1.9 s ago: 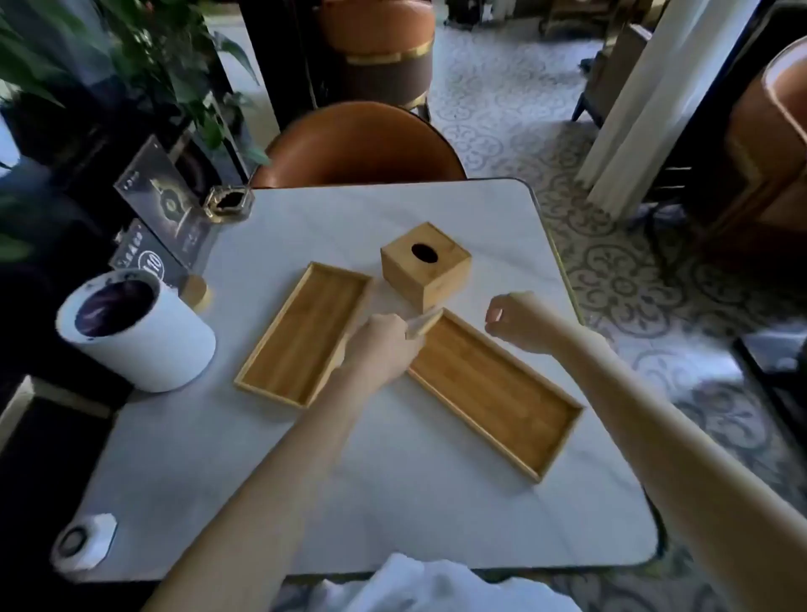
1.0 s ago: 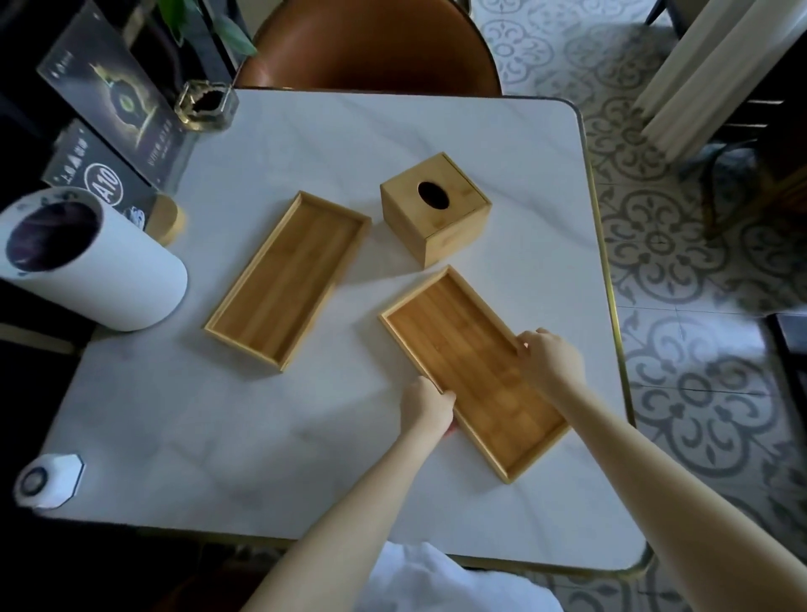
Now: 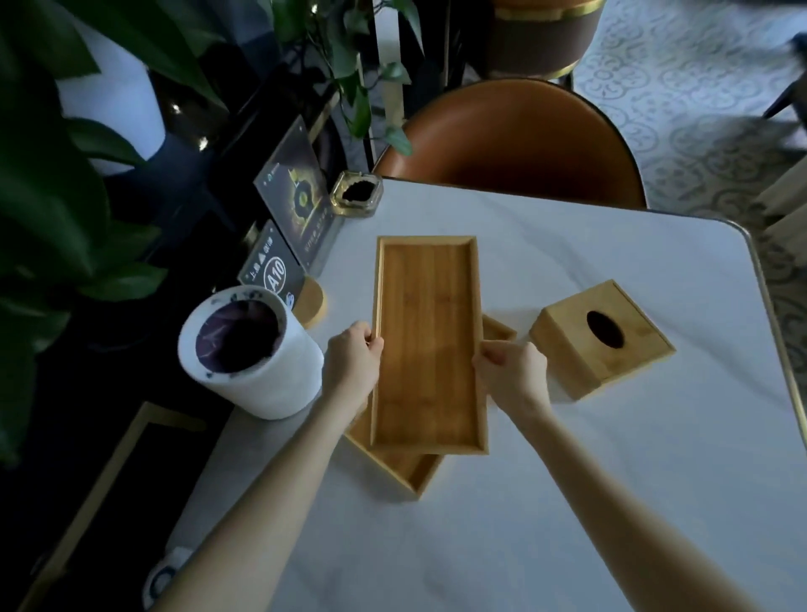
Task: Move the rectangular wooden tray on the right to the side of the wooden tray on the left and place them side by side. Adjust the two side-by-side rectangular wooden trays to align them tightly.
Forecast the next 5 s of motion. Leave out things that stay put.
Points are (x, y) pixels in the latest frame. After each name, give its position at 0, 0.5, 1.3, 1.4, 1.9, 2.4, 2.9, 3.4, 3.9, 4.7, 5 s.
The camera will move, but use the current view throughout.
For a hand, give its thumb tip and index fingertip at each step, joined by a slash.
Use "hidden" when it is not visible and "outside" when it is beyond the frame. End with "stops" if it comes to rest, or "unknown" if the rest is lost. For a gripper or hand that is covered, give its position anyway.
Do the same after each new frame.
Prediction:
rectangular wooden tray: (429, 343) (388, 285) (377, 279) (376, 279) (380, 286) stops
rectangular wooden tray: (410, 464) (410, 464) (410, 464) (410, 464) (410, 464) (410, 464) (410, 464) (450, 397) (470, 324) (461, 309) (459, 308)
left hand: (380, 336)/(374, 343) (341, 294)/(337, 280) (337, 291)/(333, 273) (335, 290)/(332, 272) (347, 304)/(336, 279) (383, 344)/(382, 331) (373, 428)/(362, 409) (380, 431)/(378, 419) (416, 359)/(409, 346) (421, 337)/(411, 337) (416, 338)/(406, 327)
right hand: (490, 362)/(489, 381) (430, 301)/(423, 314) (417, 288)/(416, 288) (417, 286)/(416, 286) (416, 298)/(418, 297) (456, 319)/(453, 310) (476, 423)/(503, 411) (489, 421)/(488, 423) (522, 337)/(518, 350) (513, 319)/(504, 314) (508, 320)/(501, 318)

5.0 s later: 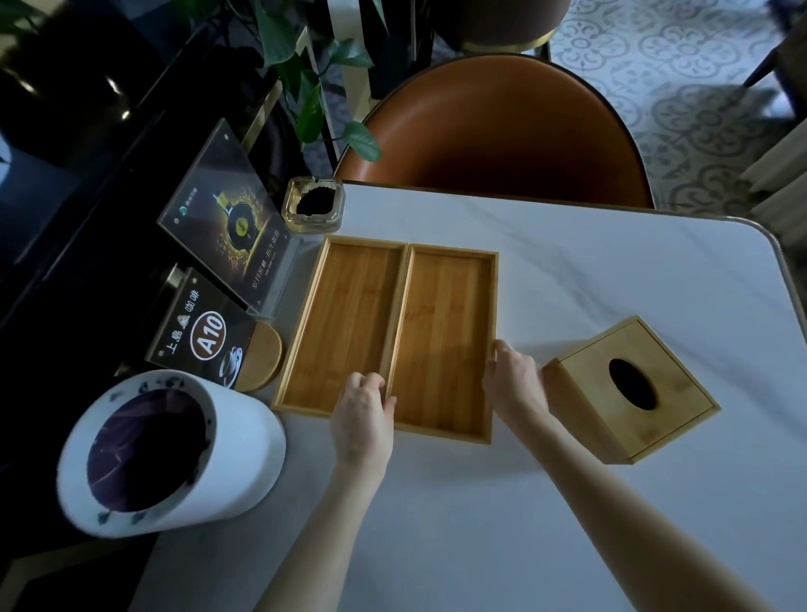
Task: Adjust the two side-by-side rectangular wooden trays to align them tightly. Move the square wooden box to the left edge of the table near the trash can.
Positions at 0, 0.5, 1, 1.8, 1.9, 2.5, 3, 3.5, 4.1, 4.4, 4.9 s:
square wooden tissue box: (627, 390) (627, 390) (627, 390) (627, 390) (627, 390) (627, 390) (627, 390) (621, 393) (563, 462) (442, 574) outside
left hand: (394, 390)/(381, 376) (389, 399)/(374, 378) (389, 409)/(374, 389) (381, 400)/(367, 381) (382, 400)/(367, 380) (457, 393)/(442, 387) (599, 397)/(546, 347) (592, 398)/(563, 372) (522, 480)/(481, 440) outside/(342, 569) outside
right hand: (505, 359)/(495, 353) (500, 362)/(493, 351) (499, 370)/(494, 361) (492, 360)/(488, 340) (492, 360)/(488, 341) (537, 381)/(536, 395) (718, 406)/(734, 370) (690, 418)/(689, 401) (647, 490)/(650, 444) (523, 590)/(523, 524) outside

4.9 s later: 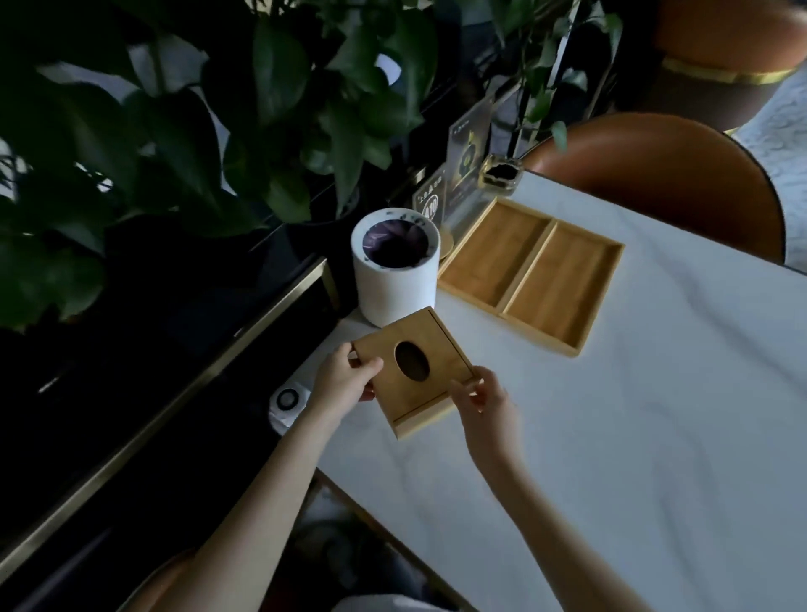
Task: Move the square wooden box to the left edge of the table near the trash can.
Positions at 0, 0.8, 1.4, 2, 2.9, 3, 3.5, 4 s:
square wooden tissue box: (414, 370) (375, 369) (368, 357) (356, 354) (349, 335) (347, 334) stops
left hand: (380, 359)/(369, 354) (348, 359)/(341, 354) (359, 393)/(362, 390) (350, 388)/(340, 379) (335, 360)/(330, 356) (333, 358)/(328, 355) (327, 353)/(323, 349) (338, 343)/(319, 336)
right hand: (452, 380)/(465, 366) (407, 384)/(424, 373) (414, 351)/(407, 341) (413, 339)/(413, 339) (404, 334)/(390, 343) (402, 331)/(388, 343) (394, 333)/(378, 340) (412, 325)/(407, 319)

